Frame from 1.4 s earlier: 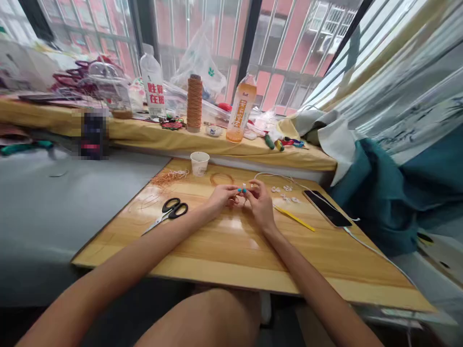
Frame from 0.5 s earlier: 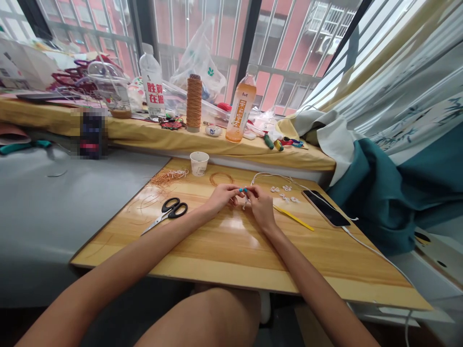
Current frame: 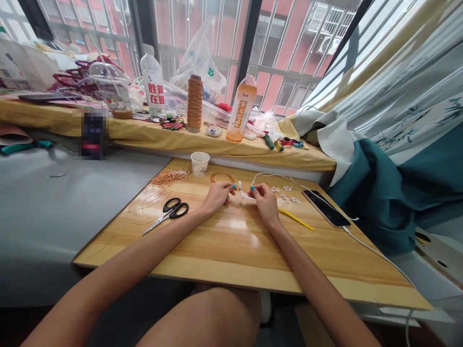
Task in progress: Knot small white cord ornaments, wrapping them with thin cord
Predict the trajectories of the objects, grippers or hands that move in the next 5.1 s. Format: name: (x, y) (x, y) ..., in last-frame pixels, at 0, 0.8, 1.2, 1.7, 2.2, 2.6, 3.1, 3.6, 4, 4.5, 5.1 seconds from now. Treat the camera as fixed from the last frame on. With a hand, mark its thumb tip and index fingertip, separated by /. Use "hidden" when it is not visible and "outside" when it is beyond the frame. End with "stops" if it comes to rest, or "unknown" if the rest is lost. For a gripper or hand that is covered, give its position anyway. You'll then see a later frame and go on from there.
small white cord ornament tied with thin cord: (242, 192) (247, 198) (247, 197) (242, 203) (242, 202) (243, 199) (235, 181) (233, 188) (232, 193) (230, 198) (232, 193)
black-handled scissors: (168, 214) (168, 214) (168, 214) (168, 214) (168, 214) (168, 214) (168, 214) (161, 217) (222, 237) (239, 247) (260, 229)
left hand: (233, 188)/(236, 194) (244, 187)/(243, 194) (240, 187)/(240, 191) (240, 188)/(239, 195) (239, 190)/(237, 194) (237, 189)/(237, 193) (230, 174)/(230, 181) (201, 145)/(203, 125) (227, 176)/(234, 175) (223, 192)/(234, 192) (226, 188)/(231, 193)
right hand: (250, 187)/(251, 190) (251, 189)/(252, 190) (252, 187)/(253, 189) (246, 192)/(250, 195) (248, 194)/(252, 193) (251, 188)/(254, 191) (279, 180)/(279, 182) (166, 214)/(159, 208) (236, 240)/(220, 229) (252, 261)/(247, 233) (259, 239)/(255, 223)

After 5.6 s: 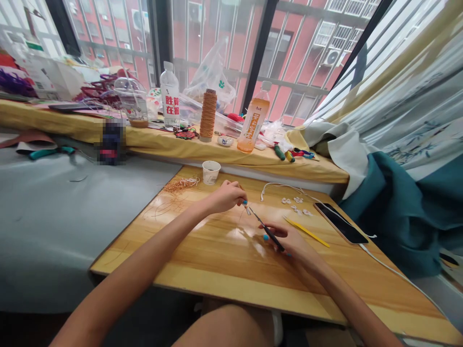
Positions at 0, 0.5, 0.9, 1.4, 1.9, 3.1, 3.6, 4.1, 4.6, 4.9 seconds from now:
small white cord ornament tied with thin cord: (247, 209) (248, 210) (249, 208) (249, 209) (247, 208) (241, 190) (235, 191) stops
black-handled scissors: (266, 229) (266, 230) (269, 229) (267, 228) (269, 227) (260, 237) stops
left hand: (242, 199)/(244, 207) (242, 200)/(244, 207) (240, 197)/(243, 206) (242, 198)/(243, 206) (239, 197)/(246, 198) (236, 186)/(237, 188) (231, 189)/(234, 187) (231, 190)/(235, 189) stops
right hand: (262, 236)/(257, 229) (262, 236)/(256, 230) (265, 233)/(258, 229) (259, 233)/(256, 229) (265, 231)/(260, 229) (267, 250)/(257, 220) (357, 235)/(352, 224) (353, 213)/(344, 218) (370, 237)/(366, 218) (347, 227)/(348, 220)

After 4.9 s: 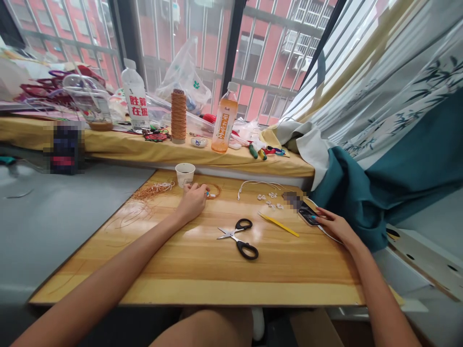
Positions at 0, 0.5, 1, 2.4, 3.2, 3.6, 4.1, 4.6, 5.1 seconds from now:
right hand: (313, 215)/(315, 208) (305, 218)/(313, 206) (302, 220)/(310, 207) (300, 219)/(308, 208) (298, 215)/(306, 205) (313, 223)/(313, 216) (317, 225)/(323, 214) (314, 231)/(319, 220) (313, 231)/(317, 223)

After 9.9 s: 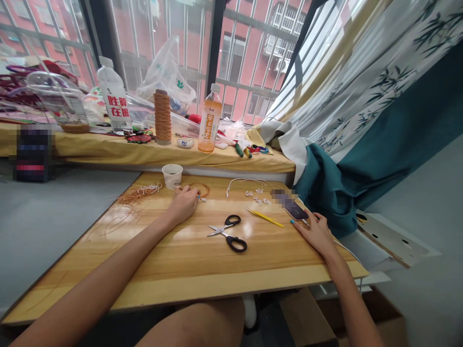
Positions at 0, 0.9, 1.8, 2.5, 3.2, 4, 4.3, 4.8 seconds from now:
small white cord ornament tied with thin cord: (202, 199) (202, 199) (202, 199) (202, 200) (207, 197) (211, 204) (209, 202) (207, 205)
left hand: (198, 196)/(200, 195) (197, 196)/(200, 195) (198, 196)/(200, 196) (198, 196)/(200, 196) (204, 194)/(205, 194) (209, 196)/(213, 200) (210, 198)/(211, 198) (207, 196)/(209, 198)
right hand: (295, 221)/(305, 210) (291, 215)/(296, 207) (295, 219)/(303, 210) (295, 219)/(307, 209) (205, 190)/(201, 193) (213, 197)/(210, 200) (211, 197)/(209, 200) (208, 200)/(204, 202)

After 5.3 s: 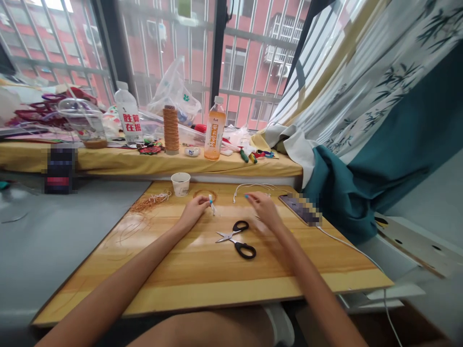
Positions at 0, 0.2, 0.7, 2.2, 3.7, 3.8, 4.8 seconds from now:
small white cord ornament tied with thin cord: (212, 204) (214, 207) (213, 207) (214, 197) (208, 194) stops
black-handled scissors: (235, 239) (235, 239) (235, 239) (228, 238) (228, 229) stops
right hand: (250, 198)/(245, 197) (322, 207)/(311, 209) (321, 217)/(315, 217) (230, 233)/(228, 224) (227, 207)/(225, 203) (224, 210)/(220, 204) (309, 211)/(301, 197)

